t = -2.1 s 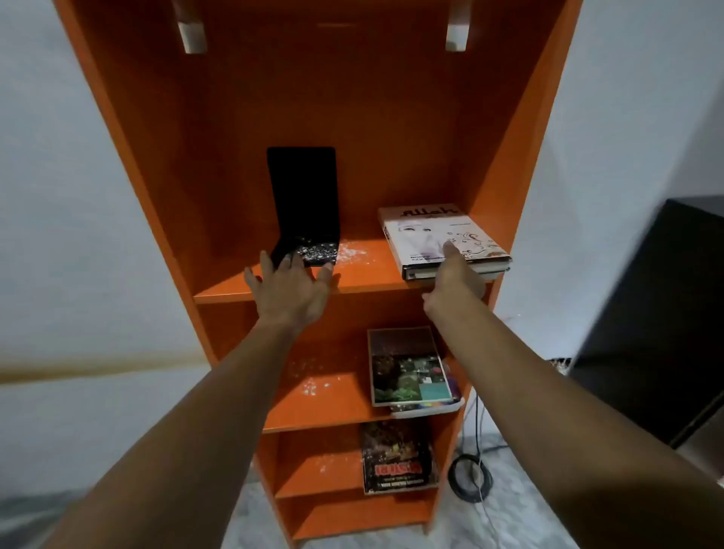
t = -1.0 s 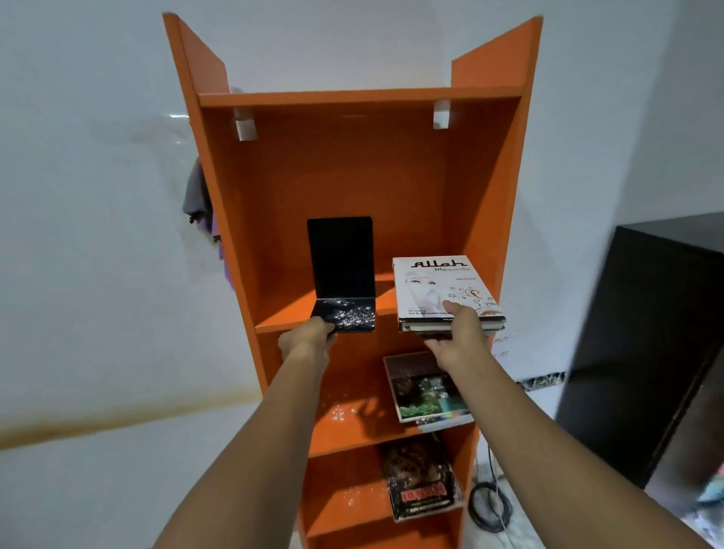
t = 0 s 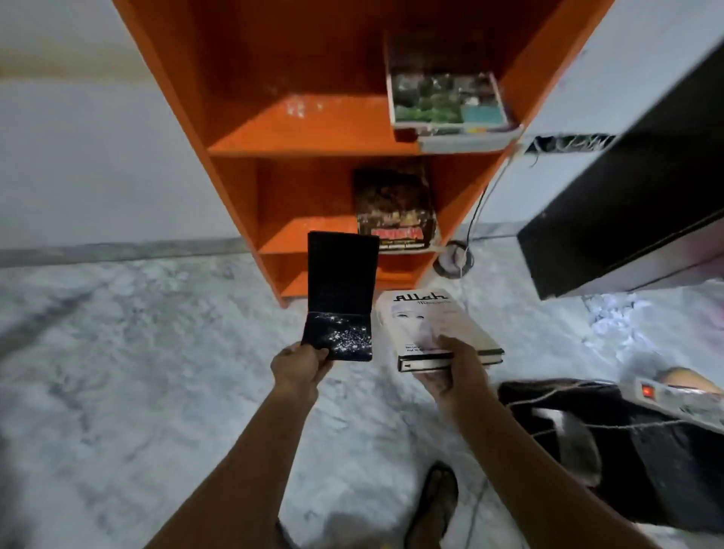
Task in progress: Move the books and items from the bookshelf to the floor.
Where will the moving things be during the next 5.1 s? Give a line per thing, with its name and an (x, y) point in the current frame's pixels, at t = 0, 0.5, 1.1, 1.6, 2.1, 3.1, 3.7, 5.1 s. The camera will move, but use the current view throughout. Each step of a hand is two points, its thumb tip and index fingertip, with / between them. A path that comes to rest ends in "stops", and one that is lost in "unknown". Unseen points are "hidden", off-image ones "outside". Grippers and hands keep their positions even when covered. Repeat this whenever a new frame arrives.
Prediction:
black metal bookend: (340, 297) (327, 346) (326, 358) (329, 363) stops
book stack with white Allah cover: (436, 328) (379, 352) (374, 358) (375, 355) (375, 355) (375, 355) (375, 355) hidden
book stack with blue garden cover: (447, 96) (447, 96) (447, 96) (447, 96) (447, 96) (447, 87) (447, 167) (377, 384)
worn dark Misteri magazine: (395, 208) (395, 208) (395, 208) (395, 208) (395, 208) (356, 213) (334, 263) (394, 345)
left hand: (326, 357)/(322, 345) (321, 379)/(313, 373) (324, 377)/(311, 380) (361, 303)/(361, 301) (363, 241)/(357, 249) (350, 227)/(345, 226) (320, 288)/(313, 273) (381, 357)/(383, 349)
right hand: (432, 346)/(433, 341) (377, 367)/(382, 360) (378, 376)/(393, 392) (387, 294)/(384, 294) (397, 242)/(399, 239) (459, 92)/(450, 133) (453, 208)/(450, 208) (381, 389)/(380, 387)

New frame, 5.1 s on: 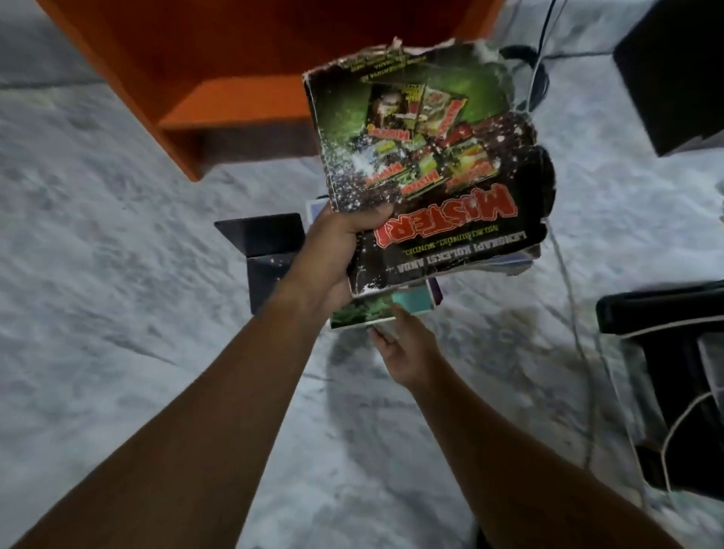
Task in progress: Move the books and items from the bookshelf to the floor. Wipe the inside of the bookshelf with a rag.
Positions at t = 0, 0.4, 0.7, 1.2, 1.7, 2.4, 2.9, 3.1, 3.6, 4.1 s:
book stack with blue garden cover: (379, 303) (318, 230) (318, 230) hidden hidden hidden hidden hidden hidden hidden
worn dark Misteri magazine: (428, 168) (391, 245) (394, 237) hidden hidden hidden hidden hidden hidden hidden
left hand: (389, 218)/(392, 208) (374, 274)/(349, 268) (373, 295)/(346, 263) unknown
right hand: (388, 313)/(385, 309) (416, 336)/(400, 324) (419, 309)/(407, 318) unknown

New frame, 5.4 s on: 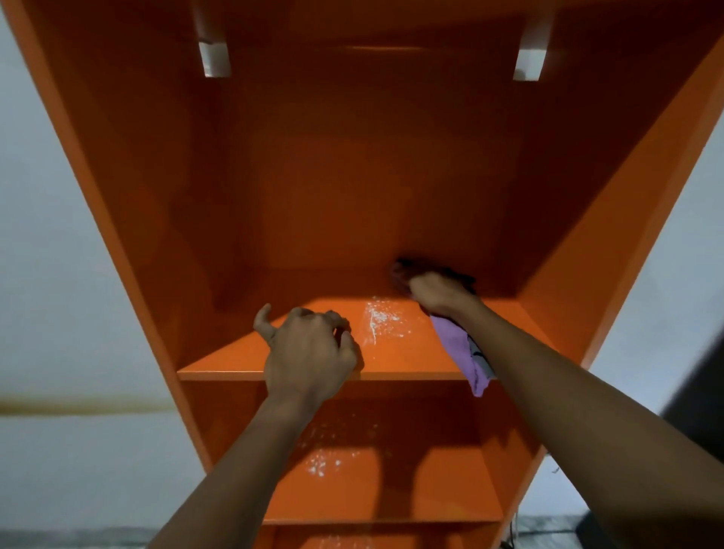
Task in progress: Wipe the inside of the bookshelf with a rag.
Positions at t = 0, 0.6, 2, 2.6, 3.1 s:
purple and gray rag: (455, 328) (381, 381) (269, 331) (247, 418) (354, 411)
left hand: (342, 327)/(345, 330) (276, 345)/(286, 332) (176, 347)/(173, 333) (171, 354)/(176, 327) (280, 462)/(268, 373)
right hand: (398, 273)/(402, 291) (362, 344)/(332, 343) (241, 282)/(253, 262) (203, 372)/(211, 357) (346, 381)/(336, 348)

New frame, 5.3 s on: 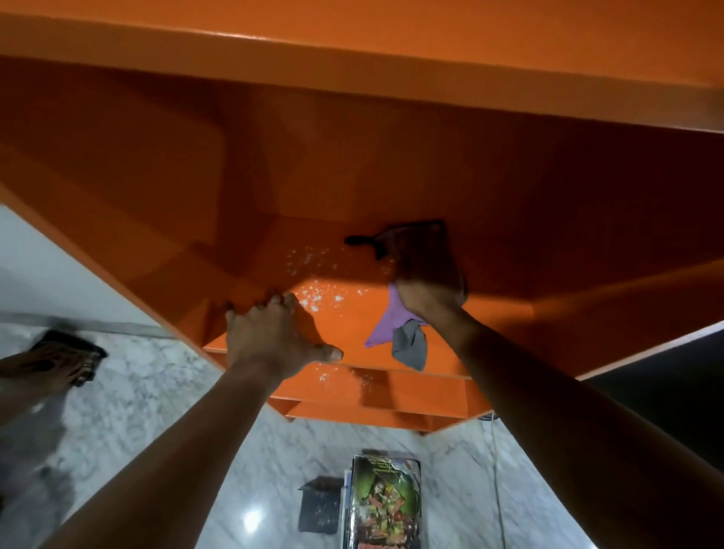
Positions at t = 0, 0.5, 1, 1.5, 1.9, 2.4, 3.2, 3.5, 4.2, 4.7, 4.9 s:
purple and gray rag: (404, 300) (356, 331) (328, 391) (350, 326) (293, 305) (282, 344) (278, 352) (240, 377) (391, 384) (465, 466) (413, 477)
left hand: (345, 353)/(292, 296) (324, 357)/(286, 292) (215, 349)/(188, 347) (210, 329)/(207, 326) (208, 331)/(204, 325) (209, 335)/(208, 329) (178, 387)/(193, 337) (178, 389)/(194, 343) (302, 377)/(268, 351) (332, 435)/(315, 393) (347, 475)/(346, 438)
right hand: (407, 270)/(393, 253) (349, 325)/(340, 303) (336, 367)/(299, 339) (352, 275)/(359, 267) (251, 239)/(254, 234) (239, 297)/(240, 276) (264, 351)/(270, 317) (226, 344)/(215, 347) (377, 363)/(391, 350) (490, 435)/(474, 436) (439, 440)/(427, 441)

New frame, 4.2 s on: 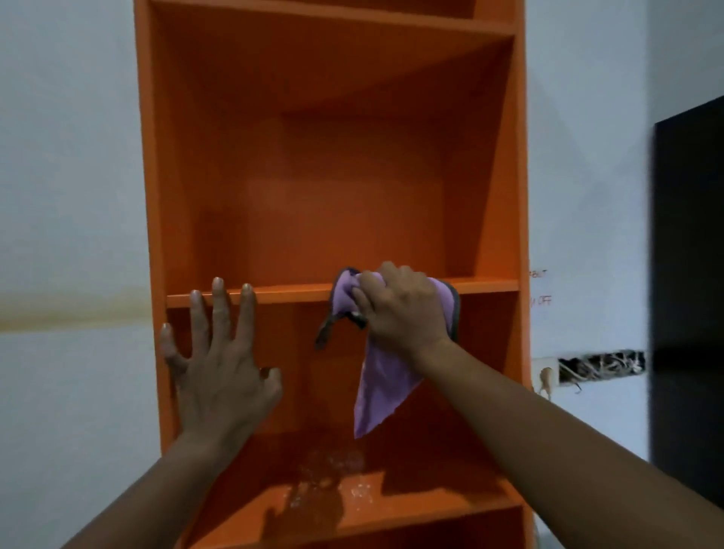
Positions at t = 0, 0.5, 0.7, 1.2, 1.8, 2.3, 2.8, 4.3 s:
purple and gray rag: (385, 345) (525, 427) outside (467, 513) (443, 463) (424, 441) (345, 454) (342, 475)
left hand: (276, 369)/(243, 293) (325, 412)/(296, 362) (364, 527)/(348, 473) (371, 512)/(368, 470) (331, 446)/(318, 435) (288, 449)/(278, 476) (280, 435)/(272, 461) (212, 518)/(178, 497)
right hand: (360, 287)/(370, 290) (507, 335)/(492, 338) (479, 432)/(465, 444) (442, 505)/(451, 496) (406, 475)/(424, 444) (405, 422)/(430, 405) (328, 435)/(334, 421) (321, 464)/(330, 471)

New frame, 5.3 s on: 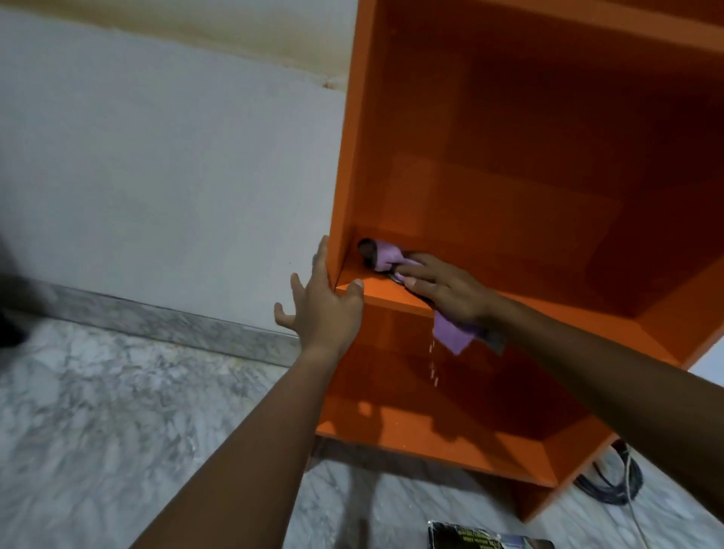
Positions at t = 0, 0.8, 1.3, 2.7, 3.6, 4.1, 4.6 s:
purple and gray rag: (430, 297) (423, 269) (388, 258) (364, 288) (626, 388) (543, 448) (502, 434)
left hand: (355, 275)/(320, 238) (338, 271)/(322, 258) (335, 274)/(320, 259) (361, 296)/(353, 268) (478, 376)/(444, 306) (459, 446)/(443, 406) (411, 440)/(394, 409)
right hand: (405, 280)/(392, 270) (411, 240)/(403, 237) (356, 225)/(364, 223) (362, 270)/(369, 278) (660, 358)/(659, 363) (551, 420)/(545, 402) (499, 444)/(499, 440)

